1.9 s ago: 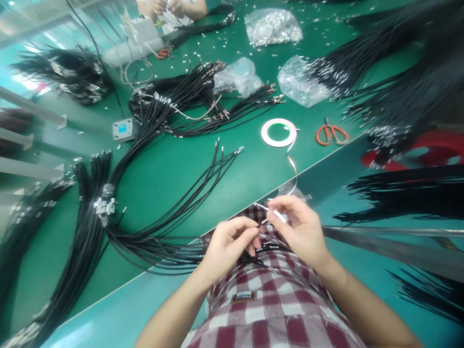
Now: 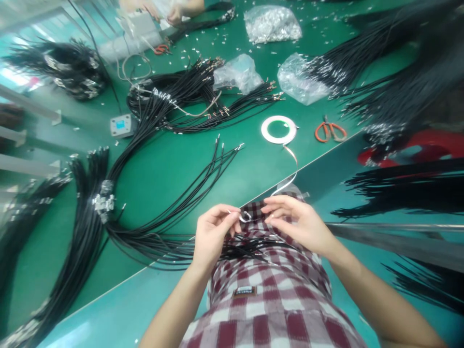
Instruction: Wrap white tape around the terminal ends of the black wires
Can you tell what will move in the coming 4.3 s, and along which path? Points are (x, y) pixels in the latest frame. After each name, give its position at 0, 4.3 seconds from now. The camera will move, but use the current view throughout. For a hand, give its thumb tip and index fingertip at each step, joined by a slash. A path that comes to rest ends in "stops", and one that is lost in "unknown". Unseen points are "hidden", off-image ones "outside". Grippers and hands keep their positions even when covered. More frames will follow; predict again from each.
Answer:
white tape strip: (291, 180) (296, 189)
black wire with metal terminal: (236, 216) (246, 225)
left hand: (238, 212)/(238, 213) (249, 225)/(252, 224)
right hand: (269, 219)/(264, 202) (252, 223)/(242, 227)

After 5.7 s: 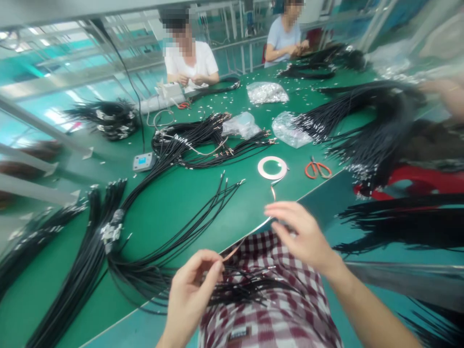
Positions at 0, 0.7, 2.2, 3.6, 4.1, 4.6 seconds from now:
white tape strip: (265, 221) (269, 212) (280, 213) (271, 219) (274, 210) (257, 215)
left hand: (219, 260)/(221, 267) (210, 235)/(209, 229) (243, 264)/(246, 266) (248, 264)/(248, 269) (247, 257)/(246, 262) (248, 258)/(247, 259)
right hand: (276, 219)/(266, 212) (264, 199)/(259, 201) (253, 260)/(241, 257) (250, 265)/(252, 271) (251, 256)/(254, 255) (253, 255)/(248, 256)

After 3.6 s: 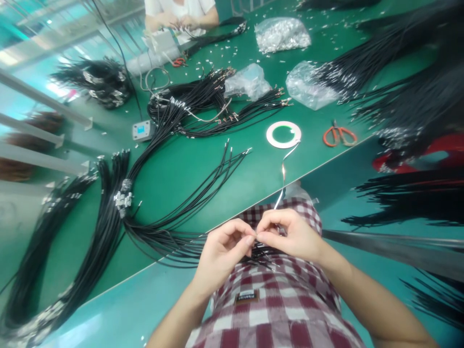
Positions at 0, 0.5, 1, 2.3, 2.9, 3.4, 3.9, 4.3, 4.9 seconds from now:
white tape strip: (282, 189) (286, 180) (265, 185) (278, 184) (285, 183) (287, 183) stops
black wire with metal terminal: (254, 237) (254, 232) (254, 225) (260, 223) (269, 218) (266, 217) (267, 222) (267, 222) (265, 219)
left hand: (255, 234)/(255, 238) (253, 228)/(253, 232) (254, 228)/(254, 229) (256, 228)/(261, 226) (269, 219)/(266, 220) (266, 218)/(266, 221) (267, 221)/(267, 226) (265, 224)/(264, 224) (263, 223)/(267, 221)
right hand: (257, 235)/(258, 241) (258, 227)/(261, 226) (260, 226)/(254, 226) (263, 220)/(259, 221) (274, 217)/(265, 217) (272, 218)/(265, 216) (272, 219)/(274, 226) (270, 217)/(273, 225) (271, 215)/(270, 223)

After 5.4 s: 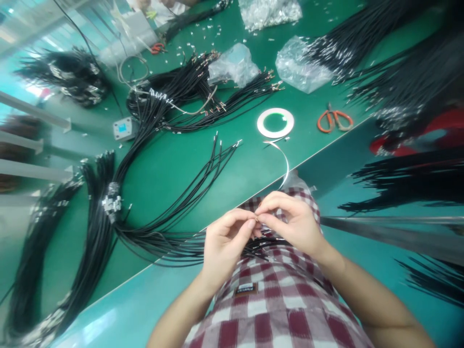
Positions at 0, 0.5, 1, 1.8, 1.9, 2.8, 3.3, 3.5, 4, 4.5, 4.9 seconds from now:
white tape strip: (286, 176) (289, 177) (289, 177) (301, 176) (297, 175) (288, 178) (288, 179) (290, 180) (284, 171) (304, 155) (312, 158)
black wire with metal terminal: (255, 218) (256, 219) (256, 220) (256, 226) (256, 228) (258, 230) (257, 225) (255, 222) hidden hidden hidden
black wire with metal terminal: hidden hidden hidden hidden hidden hidden hidden hidden (231, 144) (240, 156) (249, 164)
left hand: (255, 220)/(259, 220) (256, 222)/(259, 222) (256, 222)/(259, 222) (255, 227)/(256, 227) (256, 227)/(256, 230) (261, 223)/(259, 227) (256, 228)/(258, 223) (252, 225)/(255, 224) (231, 189)/(234, 189) (227, 175)/(227, 174) (239, 183)/(239, 176)
right hand: (258, 213)/(256, 216) (259, 214)/(256, 218) (258, 214)/(257, 217) (263, 219)/(257, 222) (263, 223)/(258, 226) (261, 223)/(256, 226) (259, 219)/(260, 224) (259, 221)/(257, 225) (261, 201)/(263, 209) (276, 183)/(277, 187) (285, 185)/(287, 189)

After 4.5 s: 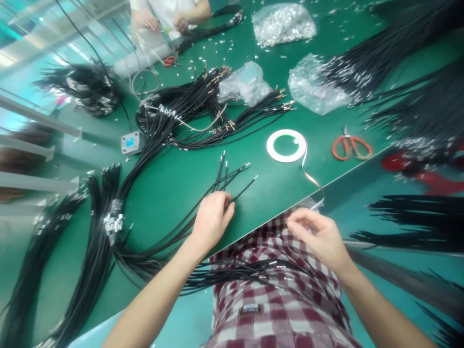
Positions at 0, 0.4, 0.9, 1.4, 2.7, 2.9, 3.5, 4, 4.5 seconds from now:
white tape strip: (320, 193) (330, 198) (318, 220) (308, 226) (301, 212) (300, 213) (301, 216) (302, 218) (304, 219)
black wire with metal terminal: (249, 186) (260, 207) (257, 270) (259, 306) (216, 264) (217, 264) (245, 251) (244, 243) (242, 218)
left hand: (233, 201)/(233, 199) (247, 219)/(247, 211) (256, 260)/(257, 269) (245, 273)/(256, 281) (236, 261)/(237, 249) (240, 262)/(236, 253) (260, 255)/(255, 246) (257, 240)/(252, 237) (254, 216)/(248, 214)
right hand: (287, 221)/(289, 226) (298, 226)/(299, 228) (288, 247)/(286, 249) (278, 258)/(279, 259) (279, 249)/(280, 249) (277, 249)/(279, 249) (280, 250)/(280, 250) stops

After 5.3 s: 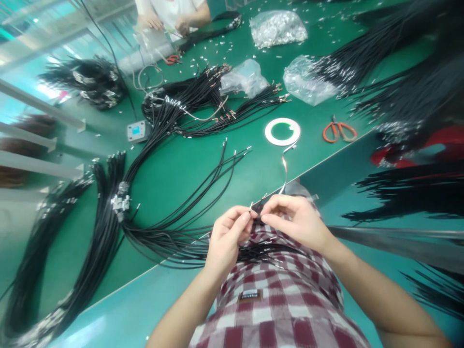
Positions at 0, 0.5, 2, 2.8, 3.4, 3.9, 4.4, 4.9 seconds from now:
white tape strip: (285, 181) (285, 183) (275, 182) (290, 182) (284, 185) (291, 186) (285, 187) (284, 184)
left hand: (251, 212)/(256, 216) (252, 213)/(253, 216) (252, 224)/(253, 212) (247, 216)/(245, 211) (247, 216)/(245, 213) (247, 216)/(244, 212) (246, 213)/(244, 209) (249, 214)/(243, 207)
right hand: (261, 216)/(262, 218) (258, 219)/(259, 223) (254, 210)/(257, 215) (252, 214)/(253, 220) (252, 213)/(247, 210) (253, 212)/(250, 218) (252, 209)/(251, 216) (250, 207)/(250, 212)

